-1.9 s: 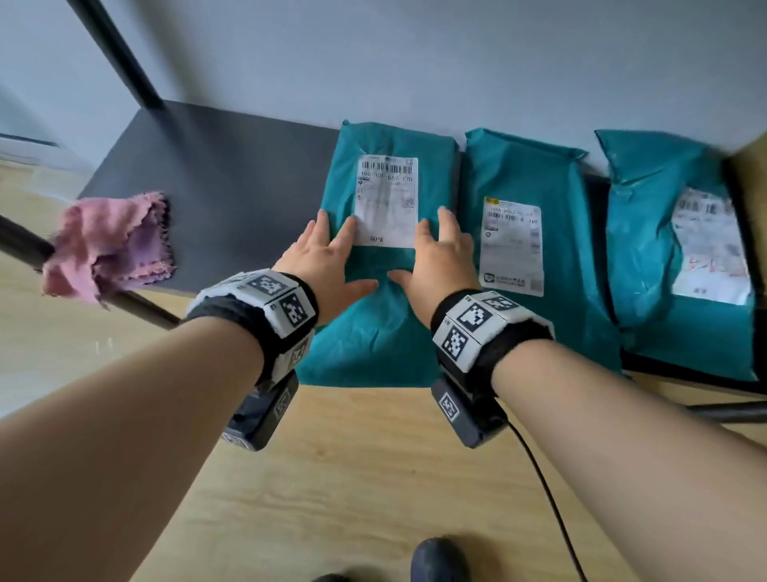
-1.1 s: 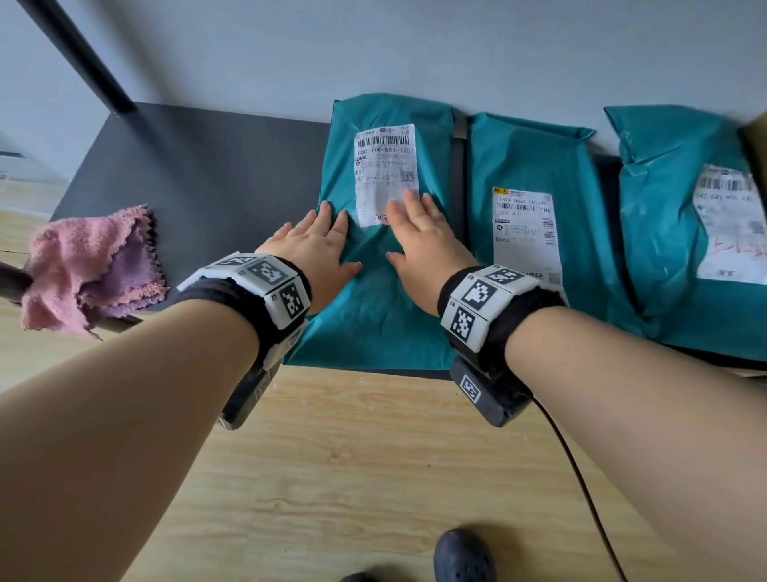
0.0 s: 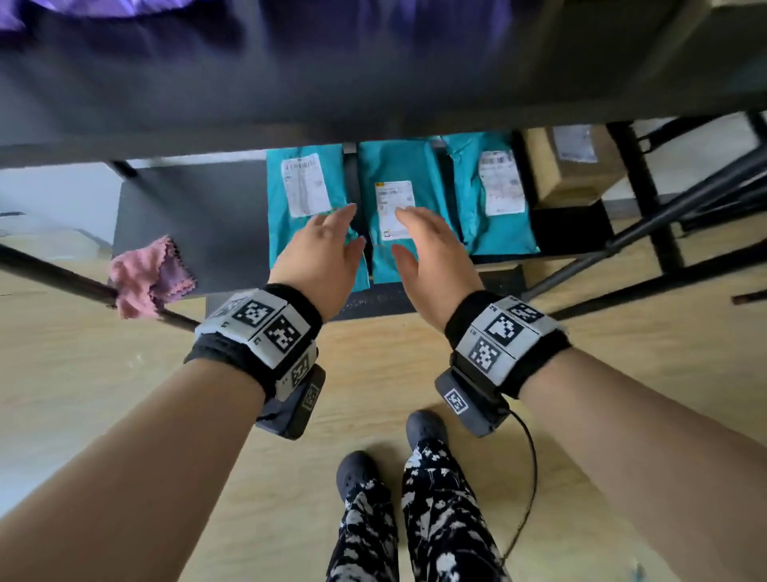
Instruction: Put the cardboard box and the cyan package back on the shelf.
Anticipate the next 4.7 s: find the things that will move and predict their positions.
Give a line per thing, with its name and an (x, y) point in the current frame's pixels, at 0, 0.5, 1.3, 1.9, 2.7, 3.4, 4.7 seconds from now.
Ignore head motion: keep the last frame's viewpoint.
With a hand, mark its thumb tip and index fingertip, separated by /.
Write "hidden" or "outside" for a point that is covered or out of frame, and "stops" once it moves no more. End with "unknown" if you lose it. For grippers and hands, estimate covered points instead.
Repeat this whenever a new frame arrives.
cyan package with tilted yellow-cornered label: hidden outside outside outside (526, 499) (199, 253) (200, 234)
left hand: (359, 233)/(352, 201) outside outside outside (458, 466)/(430, 413) (184, 284)/(166, 256) (162, 278)/(157, 251)
right hand: (396, 242)/(397, 206) outside outside outside (528, 443)/(523, 390) (243, 267)/(236, 247) (208, 268)/(205, 237)

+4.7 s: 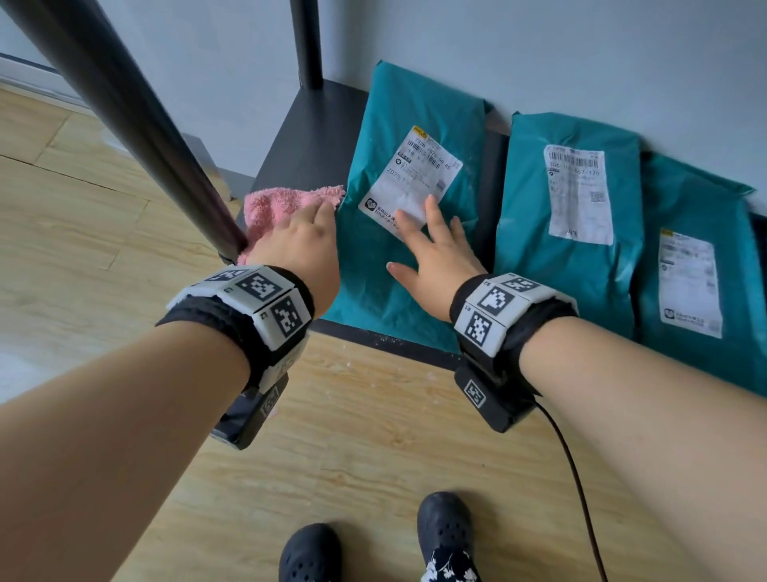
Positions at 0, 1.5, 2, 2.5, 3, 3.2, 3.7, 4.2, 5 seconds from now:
left hand: (324, 248)/(328, 203) (354, 264)/(359, 228) (370, 257)/(365, 210) (360, 285)/(380, 243) (410, 331)/(409, 274) (512, 359)/(522, 307) (683, 393)/(675, 335) (715, 405)/(703, 354) (654, 430)/(633, 398)
right hand: (390, 259)/(397, 210) (380, 268)/(385, 229) (391, 266)/(400, 224) (419, 298)/(433, 251) (508, 342)/(530, 301) (586, 363)/(616, 327) (757, 398)/outside outside (695, 440)/(685, 407)

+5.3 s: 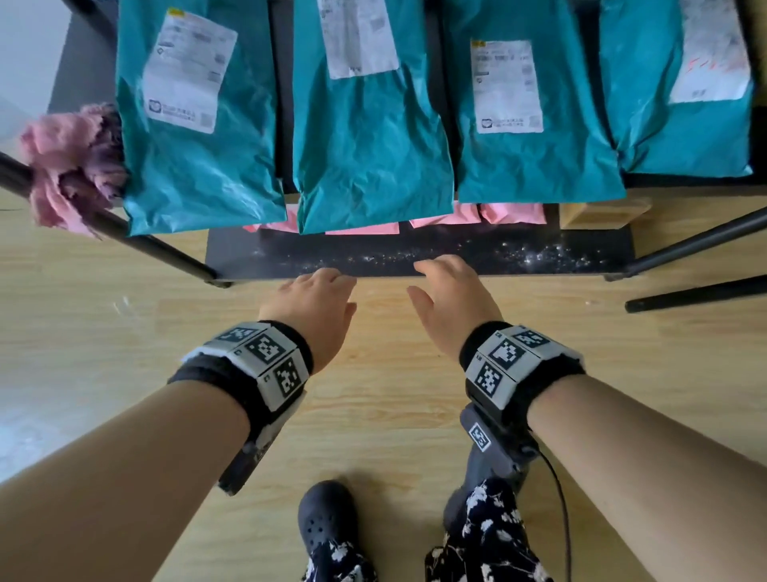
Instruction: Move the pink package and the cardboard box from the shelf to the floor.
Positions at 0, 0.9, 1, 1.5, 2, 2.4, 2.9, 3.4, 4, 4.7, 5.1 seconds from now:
small pink package: (276, 222) (276, 222) (276, 222) (262, 214) (262, 257) (261, 340) (267, 369) (269, 365) (245, 354) stops
flat pink package with orange writing: (363, 228) (363, 228) (363, 228) (363, 228) (363, 228) (363, 228) (363, 228) (363, 228) (363, 228) (341, 215) (281, 302)
left hand: (357, 295)/(355, 279) (263, 232)/(255, 221) (261, 228)/(253, 215) (255, 232)/(260, 235) (254, 287)/(250, 273) (268, 373)/(265, 368) (266, 402)/(254, 386) (275, 379)/(268, 362) (326, 265)/(320, 247) (317, 242)/(320, 255) (279, 343)/(281, 337)
right hand: (412, 282)/(417, 262) (304, 234)/(307, 212) (301, 234)/(301, 213) (298, 231)/(296, 217) (300, 256)/(286, 257) (302, 343)/(292, 349) (303, 376)/(284, 368) (301, 367)/(282, 356) (371, 244)/(375, 222) (374, 232)/(363, 211) (325, 309)/(309, 295)

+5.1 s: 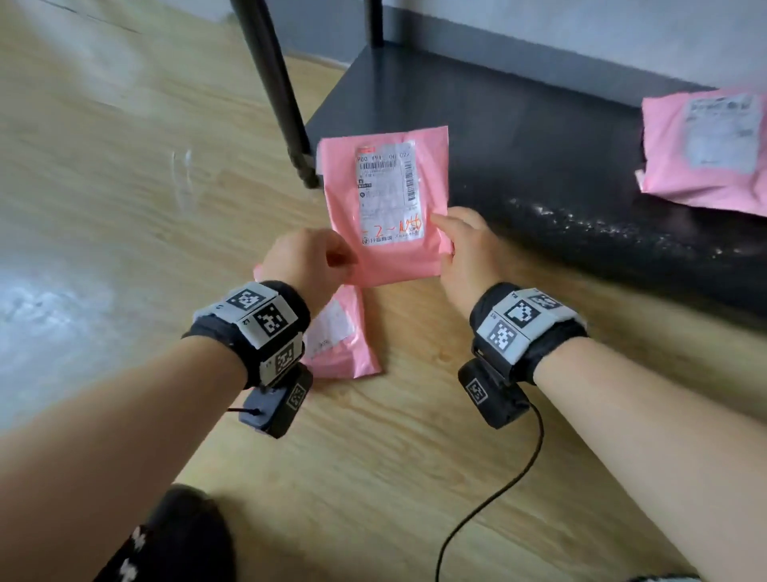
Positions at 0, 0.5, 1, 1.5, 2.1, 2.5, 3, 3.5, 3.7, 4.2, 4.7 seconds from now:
flat pink package with orange writing: (386, 204) (370, 294) (373, 293) (349, 285) stops
pink package with white label: (709, 146) (709, 146) (709, 146) (709, 146) (709, 146) (718, 155) (561, 158) (438, 303) (435, 309) (438, 313) (442, 302)
left hand: (352, 268)/(359, 260) (332, 336)/(309, 296) (334, 347)/(315, 277) (390, 292)/(371, 234) (643, 193)/(630, 150) (672, 181)/(670, 166) (514, 191)/(509, 155) (414, 314)/(407, 312) (395, 344)/(406, 314) (403, 343)/(407, 306) (557, 286)/(554, 237)
right hand: (453, 245)/(434, 213) (397, 331)/(399, 292) (356, 357)/(355, 311) (418, 282)/(421, 241) (701, 176)/(736, 142) (684, 176)/(724, 139) (525, 225)/(559, 162) (421, 347)/(439, 295) (428, 356)/(433, 303) (439, 345)/(442, 302) (649, 267)/(670, 222)

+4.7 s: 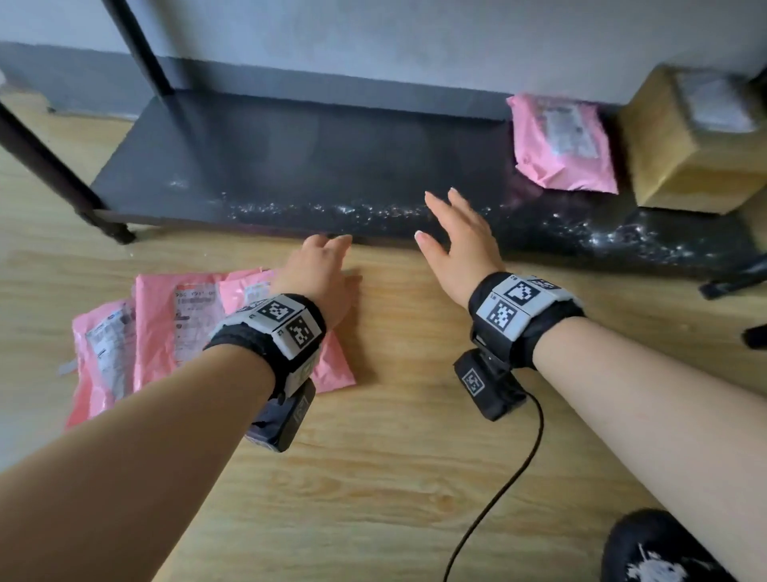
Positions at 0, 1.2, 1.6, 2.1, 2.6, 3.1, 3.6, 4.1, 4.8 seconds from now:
plump pink package: (563, 144) (505, 141) (360, 280) (364, 325) (362, 329) (364, 350) stops
cardboard box: (695, 138) (695, 138) (695, 138) (695, 138) (695, 138) (695, 138) (731, 129) (669, 142) (478, 352)
left hand: (359, 268)/(348, 227) (481, 183)/(483, 196) (350, 325)/(349, 318) (344, 362)/(334, 320) (348, 346)/(342, 313) (564, 223)/(557, 188) (721, 146)/(708, 124) (579, 171)/(557, 193) (426, 381)/(406, 375)
right hand: (420, 231)/(427, 191) (544, 184)/(533, 144) (420, 318)/(390, 282) (380, 365)/(360, 319) (392, 341)/(382, 305) (667, 186)/(691, 149) (755, 139)/(763, 152) (660, 187)/(684, 179) (485, 380)/(509, 361)

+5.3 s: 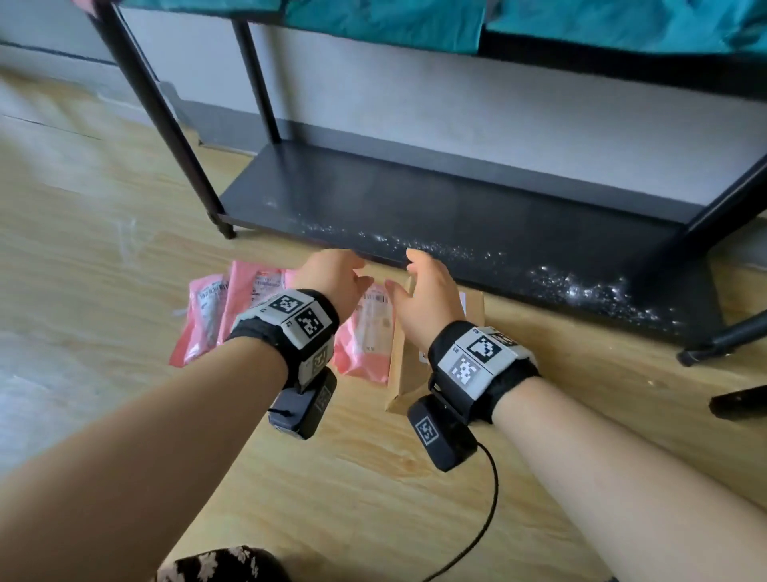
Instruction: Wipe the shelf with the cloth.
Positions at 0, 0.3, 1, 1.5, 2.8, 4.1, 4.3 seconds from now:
pink cloth: hidden outside outside (42, 86) (263, 183) (312, 198) (307, 202)
left hand: (368, 271)/(362, 257) (231, 132)/(232, 131) outside (78, 112)/(115, 109) (233, 222)/(230, 206) (264, 236)/(272, 211) (273, 234)/(276, 209)
right hand: (389, 277)/(407, 246) (256, 114)/(256, 82) outside (96, 127)/(93, 102) (281, 193)/(272, 190) (322, 214)/(318, 206) (313, 231)/(302, 220)

